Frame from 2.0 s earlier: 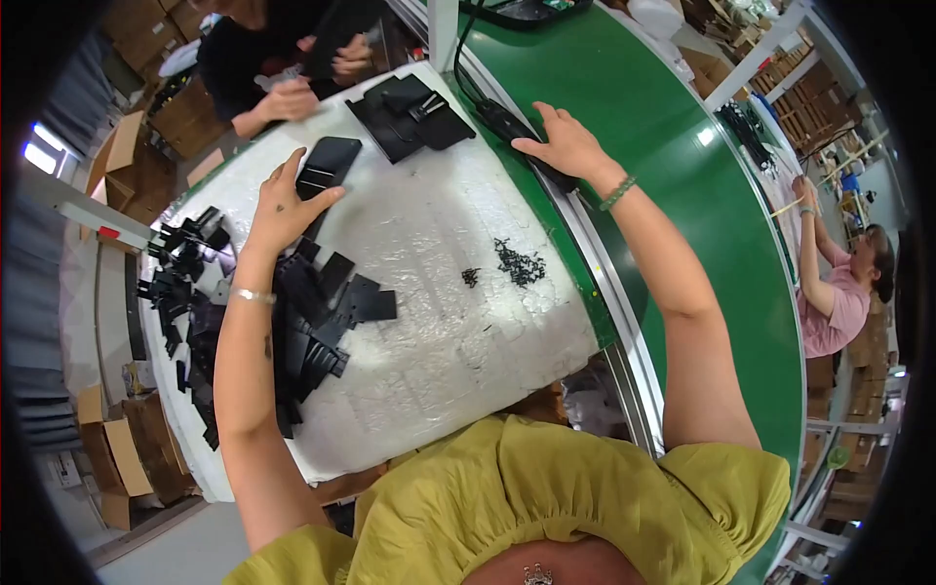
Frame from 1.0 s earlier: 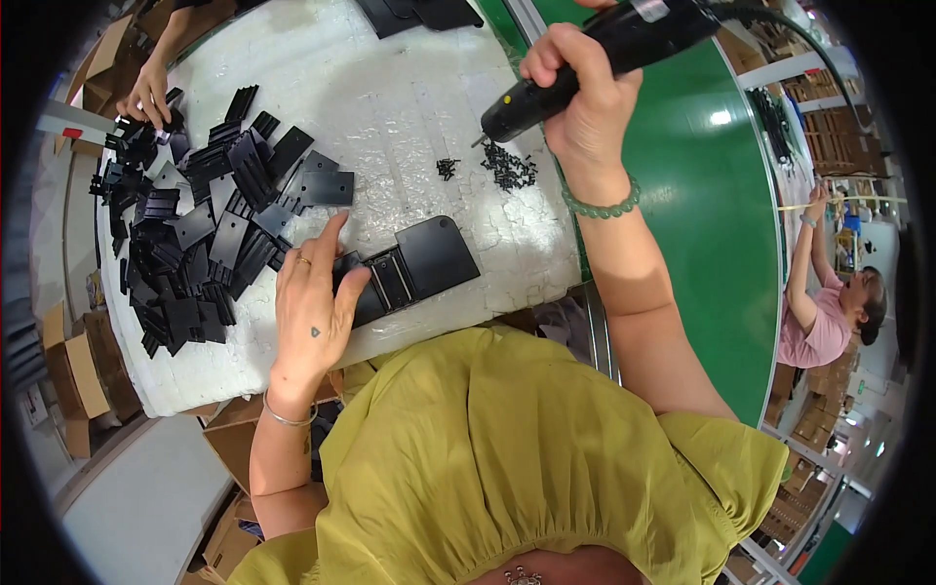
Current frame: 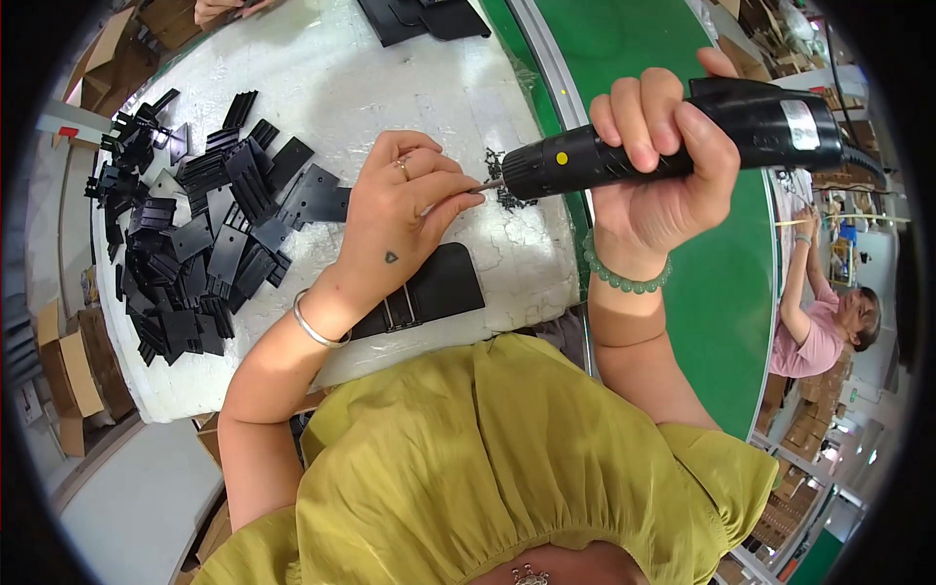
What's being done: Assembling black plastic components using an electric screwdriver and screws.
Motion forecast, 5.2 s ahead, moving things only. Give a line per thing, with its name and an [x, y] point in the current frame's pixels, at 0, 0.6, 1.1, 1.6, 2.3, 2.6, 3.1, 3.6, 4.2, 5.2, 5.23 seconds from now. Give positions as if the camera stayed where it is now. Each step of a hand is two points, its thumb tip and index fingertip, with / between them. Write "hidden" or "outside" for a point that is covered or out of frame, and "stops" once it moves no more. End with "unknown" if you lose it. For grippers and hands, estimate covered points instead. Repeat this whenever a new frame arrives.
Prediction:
black electric screwdriver: [665, 142] [652, 261] [628, 248] [594, 272] [567, 292] [525, 325] [420, 368] [394, 377] [539, 237] [613, 199] [619, 202]
wide black plastic base: [401, 297] [401, 297] [401, 297] [401, 297] [403, 295] [400, 300] [407, 298] [405, 299] [394, 285] stops
small black cover plate: [331, 205] [331, 205] [330, 201] [393, 281] [397, 300] [395, 305] [403, 304] [401, 304] [391, 289] stops
left hand: [470, 201]/[472, 181] [461, 226]/[458, 213] [339, 212]/[354, 167] [381, 273]/[383, 251] [393, 291]/[385, 273] [386, 275]/[368, 236] [415, 296]/[394, 265] [416, 289]/[395, 261] [395, 289]/[379, 265] [449, 201]/[452, 183] [450, 202]/[452, 185]
right hand: [699, 118]/[711, 42] [725, 314]/[819, 181] [671, 254]/[744, 105] [661, 272]/[712, 152] [640, 286]/[680, 156] [622, 322]/[650, 189] [479, 362]/[464, 241] [376, 358]/[393, 314] [574, 204]/[589, 129] [617, 168]/[647, 101] [624, 173]/[655, 103]

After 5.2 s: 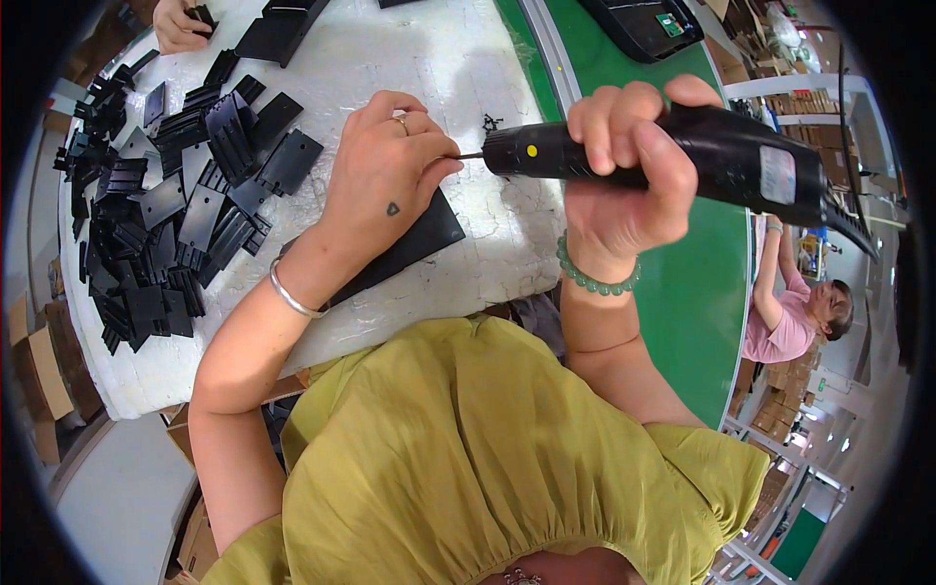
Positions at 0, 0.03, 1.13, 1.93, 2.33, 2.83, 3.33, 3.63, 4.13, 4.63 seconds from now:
black electric screwdriver: [651, 155] [658, 158] [499, 346] [533, 384] [479, 359] [429, 380] [451, 345] [529, 203] [570, 238] [499, 164]
wide black plastic base: [383, 246] [383, 246] [374, 244] [362, 245] [363, 250] [377, 242] [377, 232] [347, 154] [471, 224] [89, 352]
small black cover plate: [389, 254] [389, 254] [374, 247] [362, 245] [364, 253] [377, 244] [377, 234] [353, 189] [465, 261] [93, 358]
left hand: [447, 163]/[452, 145] [448, 165]/[452, 147] [370, 242]/[356, 200] [387, 288]/[386, 279] [344, 245]/[334, 184] [383, 243]/[354, 213] [375, 230]/[351, 197] [325, 211]/[303, 146] [169, 291]/[240, 266] [91, 389]/[90, 378]
right hand: [650, 128]/[677, 73] [657, 133]/[685, 75] [497, 376]/[534, 303] [543, 496]/[632, 432] [476, 389]/[503, 330] [380, 389]/[408, 349] [403, 356]/[439, 279] [502, 241]/[546, 73] [516, 303]/[525, 130] [452, 165]/[451, 89]

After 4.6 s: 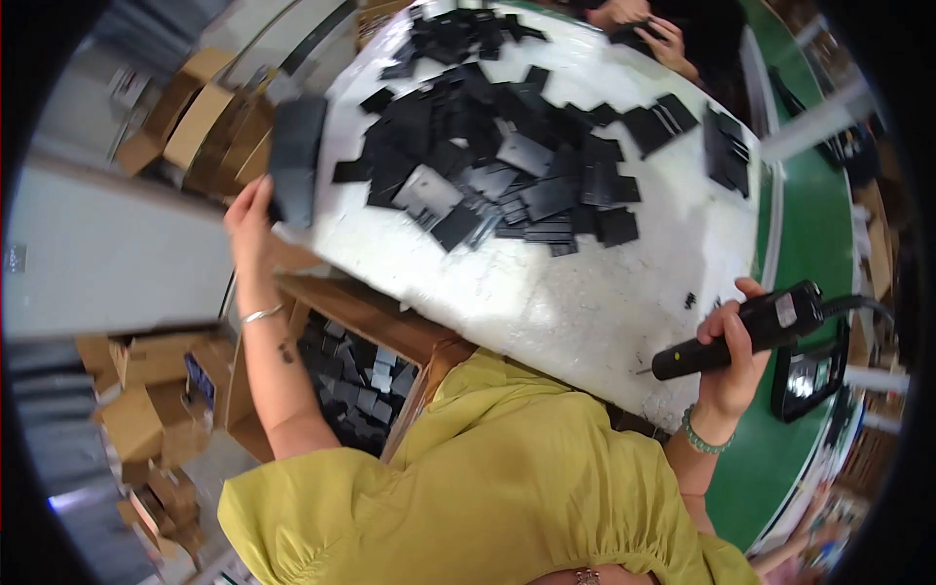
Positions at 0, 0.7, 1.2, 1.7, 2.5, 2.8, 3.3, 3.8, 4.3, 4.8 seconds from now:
black electric screwdriver: [739, 331] [722, 376] [789, 361] [790, 342] [798, 375] [795, 377] [780, 385] [780, 393] stops
wide black plastic base: [297, 161] [308, 183] stops
wide black plastic base: [658, 124] [654, 122] [628, 328] [615, 335] [615, 335] [615, 335] [615, 335] [618, 335] [624, 338] [631, 337]
small black cover plate: hidden hidden [628, 230] [628, 230] [628, 230] [622, 229] [636, 286] [625, 337] [632, 339] [636, 340]
left hand: [269, 182]/[273, 175] [637, 147]/[628, 99] [577, 332]/[638, 286] [656, 311]/[674, 287] [682, 306]/[707, 284] [596, 230]/[628, 216] [618, 272]/[619, 262] [610, 322]/[612, 310] [619, 319]/[618, 306] [618, 325]/[628, 304]
right hand: [727, 316]/[738, 277] [677, 348]/[717, 321] [788, 337]/[805, 328] [786, 316]/[803, 305] [798, 374]/[831, 351] [800, 378]/[835, 349] [799, 398]/[829, 370] [798, 402]/[825, 377] [798, 406]/[825, 382] [795, 412]/[824, 387]

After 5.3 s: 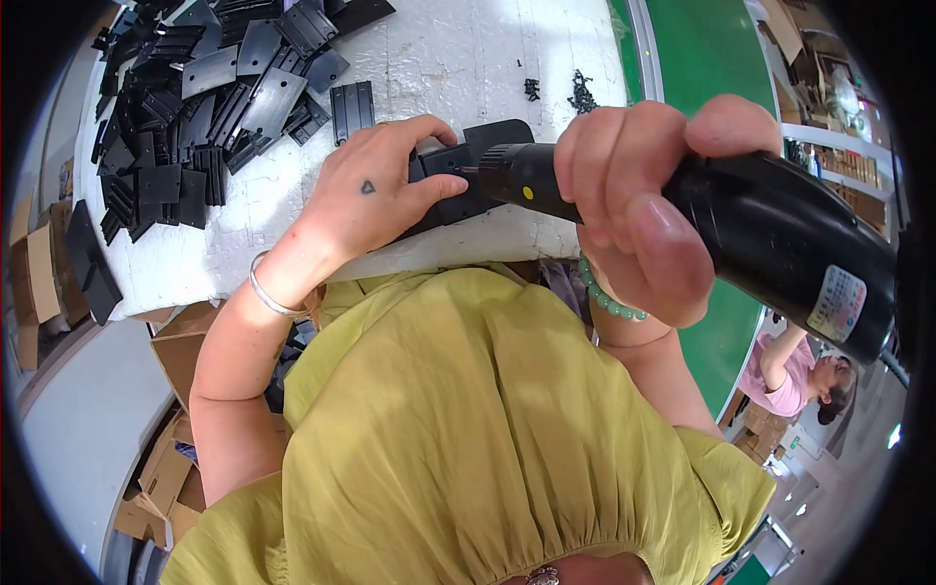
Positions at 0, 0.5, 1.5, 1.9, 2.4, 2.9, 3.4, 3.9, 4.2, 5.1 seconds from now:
black electric screwdriver: [687, 208] [640, 176] [689, 48] [780, 153] [778, 201] [730, 246] [652, 288] [618, 299] [615, 291] [577, 284]
left hand: [456, 186]/[444, 150] [462, 180]/[453, 141] [461, 138]/[457, 95] [525, 97]/[536, 73] [512, 134]/[508, 121] [475, 172]/[495, 144] [453, 180]/[444, 126] [454, 184]/[440, 137] [459, 181]/[446, 136] [463, 178]/[458, 132]
right hand: [646, 216]/[713, 97] [513, 154]/[574, 83] [647, 17]/outside [807, 166]/[846, 112] [770, 273]/[853, 206] [710, 300]/[796, 232] [598, 310]/[680, 249] [545, 325]/[616, 279] [537, 317]/[612, 271] [517, 318]/[589, 269]

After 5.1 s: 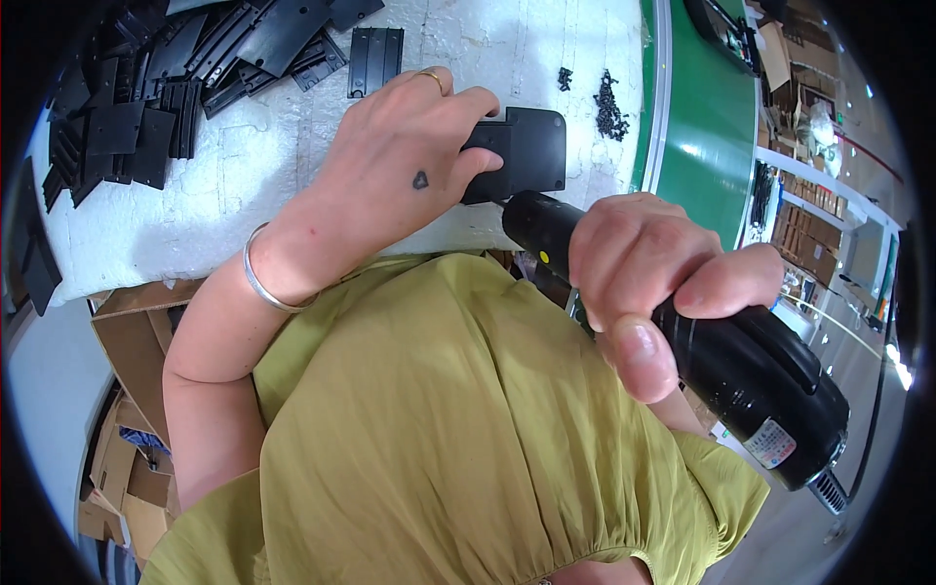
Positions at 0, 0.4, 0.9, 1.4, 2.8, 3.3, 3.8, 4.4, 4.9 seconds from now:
black electric screwdriver: [684, 314] [739, 191] [646, 125] [651, 120] [834, 342] [753, 181] [738, 123] [735, 132] [782, 209]
wide black plastic base: [480, 158] [541, 74] [551, 87] [499, 87] hidden hidden hidden hidden hidden
wide black plastic base: hidden hidden outside outside outside outside [483, 171] stops
small black cover plate: [483, 161] [521, 100] [545, 105] [495, 101] hidden hidden hidden hidden hidden
left hand: [484, 158]/[490, 109] [501, 83]/[484, 27] [541, 109]/[523, 18] [383, 188]/[389, 166] unknown
right hand: [610, 336]/[703, 305] [723, 207]/[743, 110] [592, 134]/[627, 53] [607, 151]/[606, 34] [824, 401]/[863, 377] [743, 155]/[762, 127] [722, 93]/[737, 74] [715, 99]/[734, 80] [790, 211]/[810, 173]

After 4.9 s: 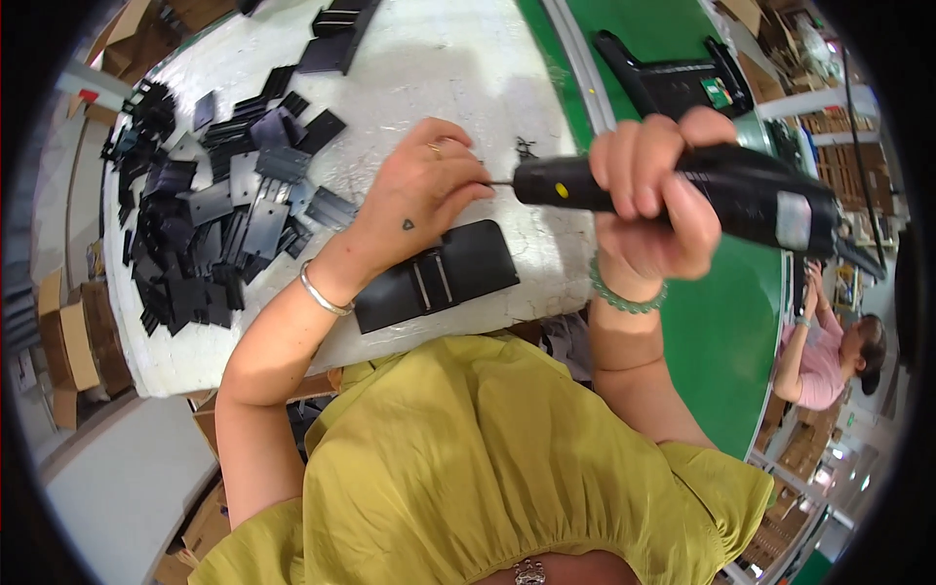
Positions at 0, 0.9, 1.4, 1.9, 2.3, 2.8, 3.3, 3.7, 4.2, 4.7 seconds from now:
black electric screwdriver: [673, 187] [667, 224] [651, 259] [641, 278] [641, 304] [669, 316] [625, 333] [546, 314] [493, 309] [495, 293]
small black cover plate: [275, 129] [269, 135] [413, 270] [433, 285] hidden hidden hidden [426, 286] stops
left hand: [484, 191]/[481, 180] [289, 139]/[264, 143] [400, 251]/[411, 223] [430, 272]/[437, 244] [458, 271]/[459, 259] [457, 277]/[463, 265] [458, 278]/[461, 219] [436, 274]/[414, 237] [443, 271]/[429, 245] [441, 270]/[428, 243]
right hand: [681, 184]/[694, 114] [699, 238]/[738, 127] [720, 299]/[754, 201] [701, 335]/[734, 250] [699, 388]/[749, 285] [731, 408]/[786, 323] [663, 415]/[728, 324] [544, 330]/[557, 225] [441, 310]/[467, 244] [453, 300]/[481, 234]

